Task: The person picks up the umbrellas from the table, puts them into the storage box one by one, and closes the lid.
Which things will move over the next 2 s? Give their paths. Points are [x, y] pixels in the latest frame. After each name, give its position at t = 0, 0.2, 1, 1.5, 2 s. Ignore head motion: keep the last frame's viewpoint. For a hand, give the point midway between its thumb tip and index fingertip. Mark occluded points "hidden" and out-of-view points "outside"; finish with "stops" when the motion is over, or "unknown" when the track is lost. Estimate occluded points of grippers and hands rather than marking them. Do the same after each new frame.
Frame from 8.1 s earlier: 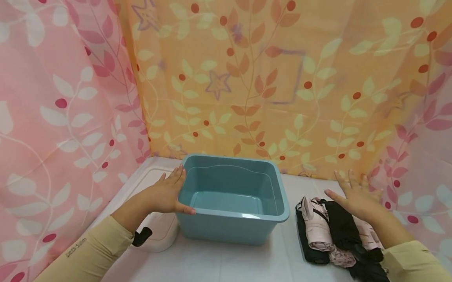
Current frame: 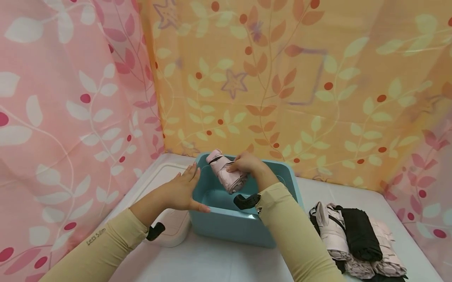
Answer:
pink folded umbrella with black stripe: [226, 172] [220, 172] [208, 180] [218, 199] [218, 199]
right hand: [229, 172] [222, 173] [207, 182] [214, 181] [213, 175]

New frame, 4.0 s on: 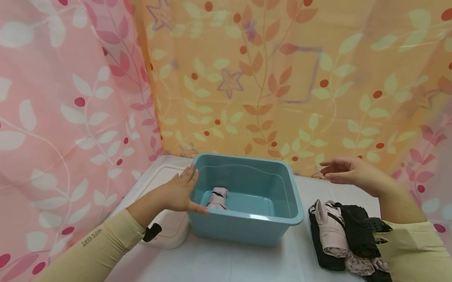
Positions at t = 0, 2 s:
pale pink folded umbrella: [381, 264] [387, 247]
right hand: [324, 172] [386, 242]

